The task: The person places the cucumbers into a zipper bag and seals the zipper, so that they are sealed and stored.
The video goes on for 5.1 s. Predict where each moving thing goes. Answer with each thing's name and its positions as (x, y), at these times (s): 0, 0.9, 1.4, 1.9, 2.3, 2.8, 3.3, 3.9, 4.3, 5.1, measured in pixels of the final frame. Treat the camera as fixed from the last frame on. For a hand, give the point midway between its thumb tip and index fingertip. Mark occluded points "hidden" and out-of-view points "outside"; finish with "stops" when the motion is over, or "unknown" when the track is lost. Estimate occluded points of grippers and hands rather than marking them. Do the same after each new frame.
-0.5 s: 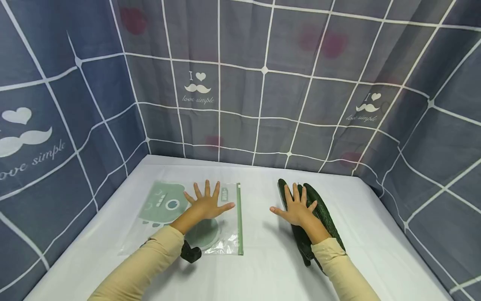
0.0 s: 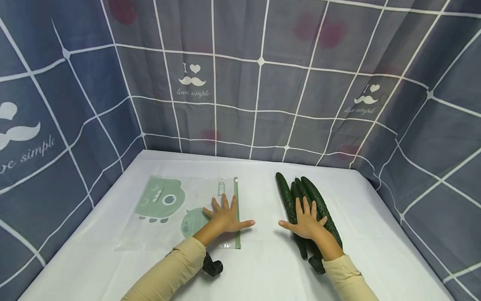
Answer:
clear zipper bag with green cartoon print: (184, 211) (184, 211) (184, 208) (180, 207) (182, 206) (177, 206) (177, 204) (178, 206) (180, 204) (187, 201)
dark green cucumber: (291, 212) (291, 212) (291, 212) (291, 212) (292, 211) (291, 209) (295, 204) (292, 205) (290, 207) (273, 209)
left hand: (242, 210) (235, 211) (233, 215) (226, 221) (230, 220) (227, 217) (226, 220) (228, 219) (228, 220) (232, 219)
right hand: (288, 212) (294, 227) (296, 227) (297, 227) (299, 226) (302, 225) (313, 219) (316, 223) (319, 219) (303, 217)

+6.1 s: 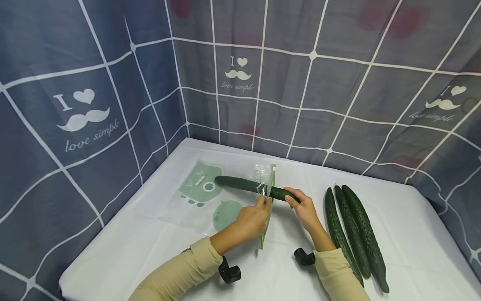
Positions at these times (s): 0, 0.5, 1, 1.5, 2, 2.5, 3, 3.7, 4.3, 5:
dark green cucumber: (257, 187) (250, 182) (244, 179) (243, 189) (245, 190) (242, 189) (240, 181) (236, 179) (232, 177) (232, 177)
left hand: (266, 213) (271, 213) (272, 213) (269, 222) (267, 224) (268, 226) (269, 224) stops
right hand: (284, 193) (276, 185) (274, 184) (274, 203) (280, 206) (278, 207) (276, 203) (274, 196) (307, 213) (353, 249)

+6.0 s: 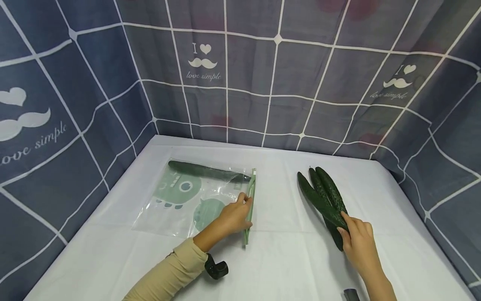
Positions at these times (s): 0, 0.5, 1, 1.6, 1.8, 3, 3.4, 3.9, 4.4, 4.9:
dark green cucumber: (321, 204) (308, 207) (292, 211) (273, 202) (266, 199) (217, 183) (218, 188) (219, 192) (214, 190) (205, 190)
left hand: (250, 212) (250, 213) (249, 211) (250, 207) (250, 205) (251, 202) (252, 203) (251, 208) stops
right hand: (341, 224) (334, 223) (321, 223) (298, 208) (291, 204) (245, 189) (247, 194) (259, 198) (252, 196) (248, 194)

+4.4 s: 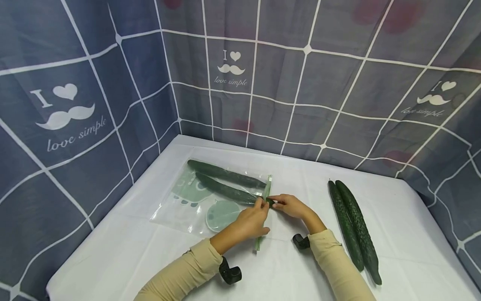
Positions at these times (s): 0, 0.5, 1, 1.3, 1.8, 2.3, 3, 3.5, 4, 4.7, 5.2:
dark green cucumber: (232, 193) (224, 191) stops
dark green cucumber: (345, 225) (345, 225) (345, 225) (345, 225) (345, 225) (343, 217) (351, 211) (340, 219) (297, 220) (241, 198) (232, 201)
right hand: (269, 203) (265, 200) (267, 202) (303, 211) (360, 242) (350, 245) (373, 237) (368, 241) (328, 234) (268, 210) (259, 214)

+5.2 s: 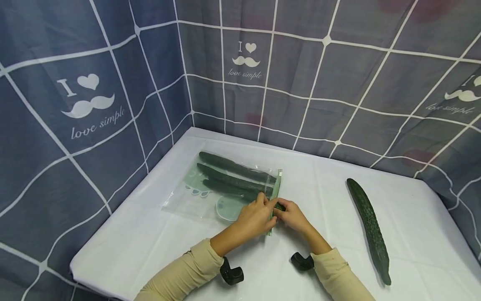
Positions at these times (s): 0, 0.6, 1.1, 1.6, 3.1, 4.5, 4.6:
dark green cucumber: (242, 195) (242, 200) (239, 199) (231, 191) (226, 191) stops
dark green cucumber: (371, 228) (371, 228) (371, 228) (371, 228) hidden (319, 240) (318, 241)
right hand: (269, 209) (277, 215) (278, 216) (269, 206) unknown

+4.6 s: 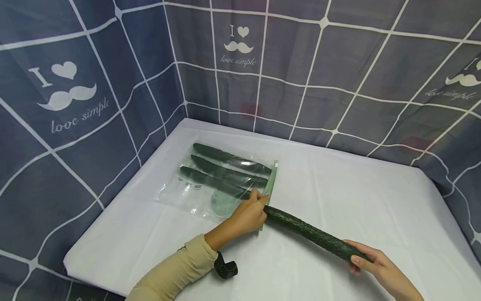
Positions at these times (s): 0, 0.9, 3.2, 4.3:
dark green cucumber: (313, 234) (262, 215) (214, 194) (212, 196)
left hand: (266, 204) (266, 205) (269, 200) (275, 162)
right hand: (347, 252) (294, 227) (264, 218) (275, 169)

